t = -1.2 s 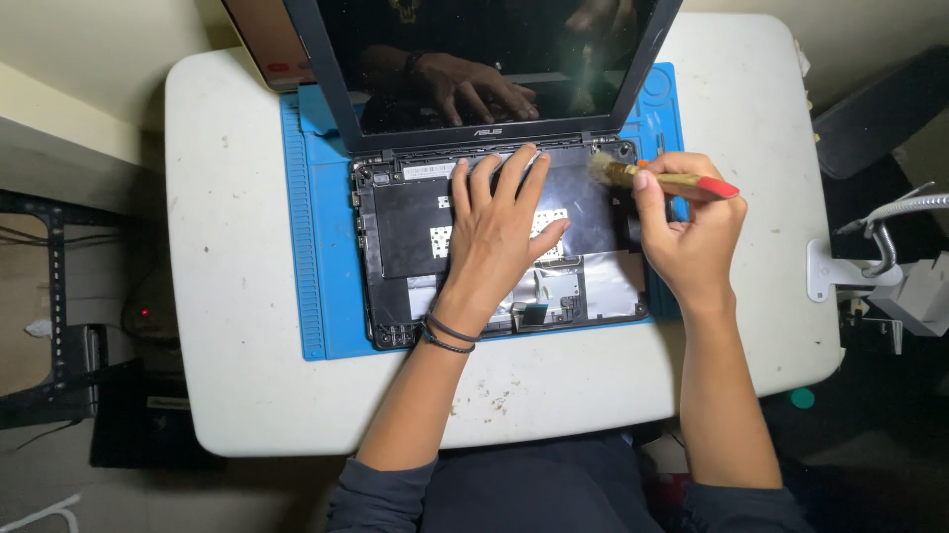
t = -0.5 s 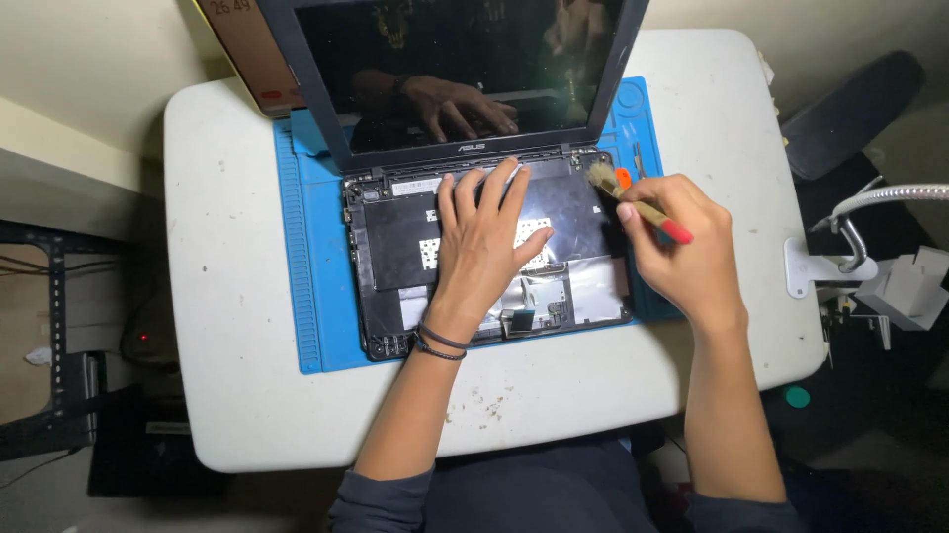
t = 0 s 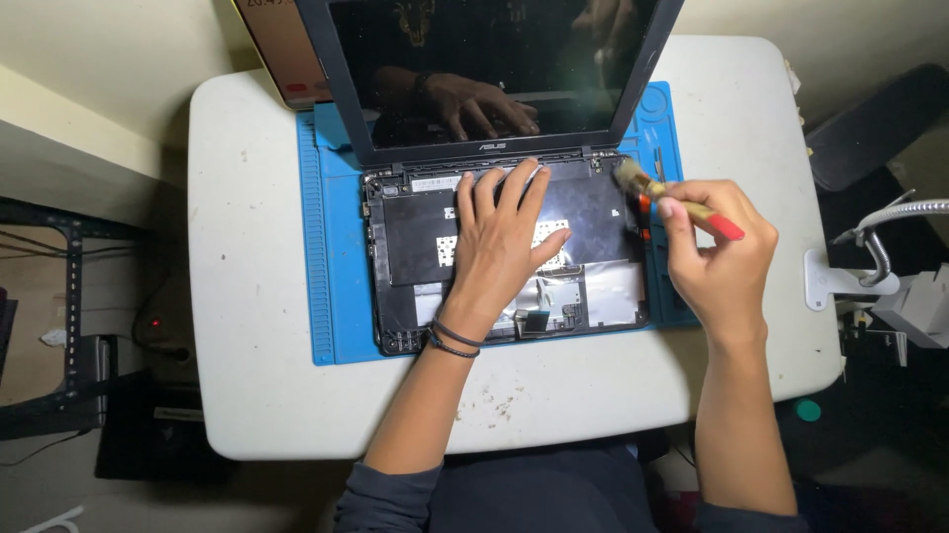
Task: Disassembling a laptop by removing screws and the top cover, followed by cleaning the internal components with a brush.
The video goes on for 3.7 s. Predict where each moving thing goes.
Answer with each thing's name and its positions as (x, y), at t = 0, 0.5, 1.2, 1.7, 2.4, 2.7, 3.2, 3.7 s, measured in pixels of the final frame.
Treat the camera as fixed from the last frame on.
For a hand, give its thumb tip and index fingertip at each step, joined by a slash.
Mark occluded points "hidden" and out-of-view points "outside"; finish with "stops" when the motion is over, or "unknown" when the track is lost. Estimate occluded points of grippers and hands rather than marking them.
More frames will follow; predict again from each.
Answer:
wooden paintbrush with red handle tip: (679, 204) (671, 225) (678, 183) (678, 217) (688, 271) (653, 289) (664, 293) (661, 288)
right hand: (664, 197)/(664, 203) (656, 212)/(657, 223) (677, 163)/(671, 176) (673, 201)/(671, 213) (673, 256)/(670, 269) (643, 276)/(641, 285) (648, 279)/(649, 291) (657, 275)/(656, 282)

